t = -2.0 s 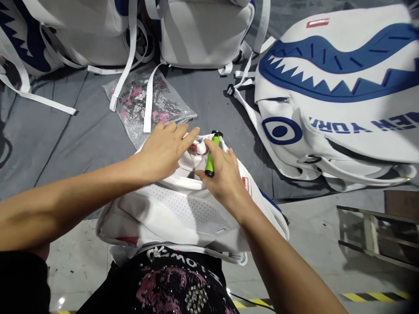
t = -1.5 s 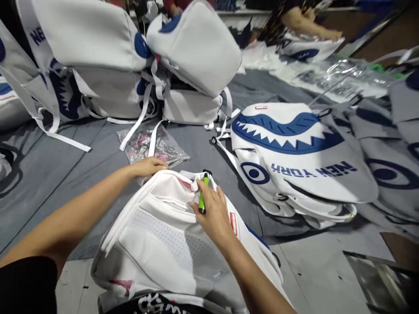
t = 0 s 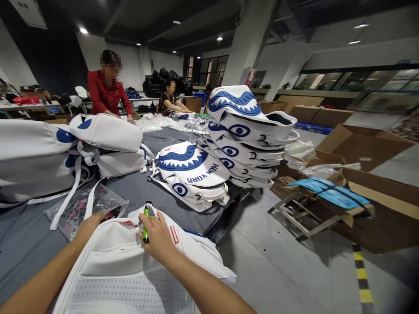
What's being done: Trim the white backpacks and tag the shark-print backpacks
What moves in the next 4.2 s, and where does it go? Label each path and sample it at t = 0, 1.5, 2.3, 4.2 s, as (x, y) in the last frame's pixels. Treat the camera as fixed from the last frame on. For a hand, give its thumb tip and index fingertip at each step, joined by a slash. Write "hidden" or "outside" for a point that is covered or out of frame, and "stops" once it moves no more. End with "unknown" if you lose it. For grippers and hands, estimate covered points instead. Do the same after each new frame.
green pen-shaped trimming tool: (146, 223) (139, 253) (123, 253) (134, 165)
white shark-print backpack: (137, 270) (105, 307) (119, 294) (89, 48)
small black and pink tag: (110, 215) (115, 266) (115, 251) hidden
left hand: (108, 222)/(107, 221) (107, 283)/(108, 282) (92, 275)/(81, 244) (92, 87)/(106, 73)
right hand: (138, 235)/(137, 217) (127, 252)/(124, 257) (126, 249)/(125, 255) (139, 167)/(119, 150)

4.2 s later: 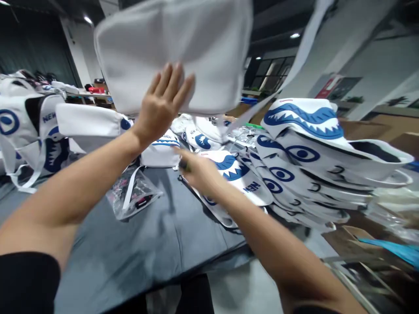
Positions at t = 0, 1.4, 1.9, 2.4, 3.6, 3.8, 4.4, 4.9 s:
green pen-shaped trimming tool: (184, 164) hidden (252, 304) (140, 311) (176, 234) (174, 238) (151, 204) (203, 227)
white shark-print backpack: (174, 57) hidden (159, 138) stops
white shark-print backpack: (232, 179) (236, 245) (151, 250) (145, 238) (137, 248) (139, 250) (141, 252) (132, 242)
left hand: (177, 94)/(186, 80) (133, 247)/(139, 237) (92, 258)/(87, 254) (30, 280)/(24, 277) (171, 231)/(166, 230) (171, 232)/(166, 231) (143, 199)/(133, 200) (168, 228)/(167, 214)

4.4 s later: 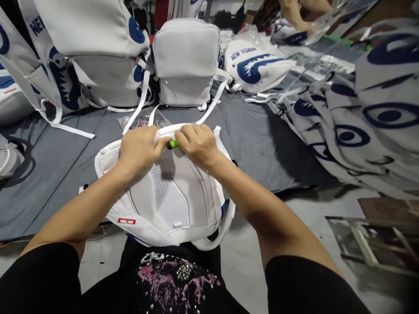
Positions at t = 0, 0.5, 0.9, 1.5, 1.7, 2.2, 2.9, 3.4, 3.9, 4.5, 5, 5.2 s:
green pen-shaped trimming tool: (173, 144) (238, 172) (229, 182) (225, 177) (224, 172) (226, 174) (222, 173) (242, 186) (218, 245) (179, 214) (189, 196) (190, 171)
white shark-print backpack: (164, 188) (159, 179) (158, 173) (153, 171) (152, 172) (151, 172) (151, 170) (151, 175) (157, 216) (172, 211) (171, 206) (171, 206)
left hand: (164, 137)/(152, 139) (191, 170)/(191, 157) (195, 176)/(192, 178) (192, 172)/(191, 177) (192, 172)/(191, 177) (191, 174)/(192, 179) (193, 174)/(192, 179) (195, 175)/(190, 182) (170, 228)/(167, 225) (163, 176)/(166, 148) (167, 176)/(172, 151) (168, 174)/(170, 150)
right hand: (176, 137)/(177, 142) (231, 166)/(227, 164) (213, 173)/(212, 177) (207, 170)/(208, 175) (207, 167)/(208, 175) (210, 167)/(211, 175) (209, 167)/(210, 175) (223, 175)/(222, 177) (178, 223)/(184, 203) (168, 206)/(162, 197) (179, 187)/(175, 177) (176, 178)/(185, 159)

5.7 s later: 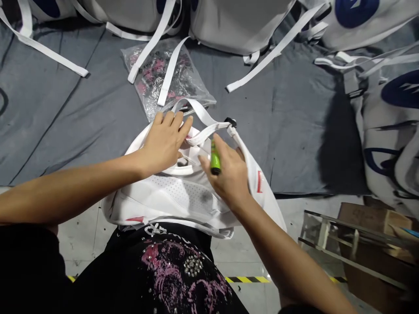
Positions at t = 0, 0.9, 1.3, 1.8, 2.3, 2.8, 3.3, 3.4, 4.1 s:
green pen-shaped trimming tool: (215, 157) (195, 169) (194, 170) (196, 171) (184, 167) (179, 166) (181, 166) (177, 165) (174, 164)
left hand: (189, 154)/(192, 117) (186, 147)/(193, 118) (187, 147)/(193, 119) (186, 148)/(192, 120) (165, 158)/(190, 117) (157, 157)/(192, 120) (153, 152)/(181, 111) stops
right hand: (206, 158)/(210, 139) (195, 171)/(184, 171) (199, 172)/(184, 172) (196, 171)/(186, 172) (179, 170)/(171, 160) (173, 169)/(168, 159) (174, 168)/(169, 159) (172, 166)/(167, 158) (168, 163)/(165, 161)

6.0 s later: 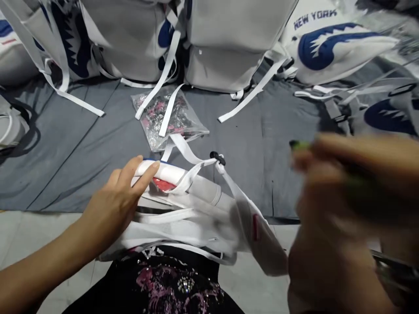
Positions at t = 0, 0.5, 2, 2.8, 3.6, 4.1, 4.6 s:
green pen-shaped trimming tool: (198, 155) (209, 137) hidden (197, 192) (285, 239) (334, 198) outside
white shark-print backpack: (180, 214) (185, 204) (166, 209) (158, 220) (177, 232) hidden hidden
small black and pink tag: hidden (179, 131) (211, 113) (151, 191) hidden hidden hidden
left hand: (131, 191)/(157, 163) (135, 180)/(159, 156) (134, 181)/(158, 153) (130, 199)/(123, 169) (145, 206)/(147, 194) unknown

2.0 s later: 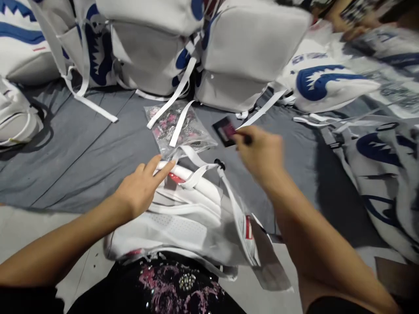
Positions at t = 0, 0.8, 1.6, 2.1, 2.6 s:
green pen-shaped trimming tool: hidden (207, 204) (294, 260) (344, 224) outside
white shark-print backpack: (177, 218) (168, 229) (186, 243) hidden hidden
small black and pink tag: (226, 131) (161, 199) hidden hidden hidden
left hand: (147, 187)/(173, 162) (142, 205)/(138, 175) (158, 213)/(158, 201) unknown
right hand: (232, 140)/(229, 139) (173, 204)/(171, 205) (238, 226)/(230, 226) unknown

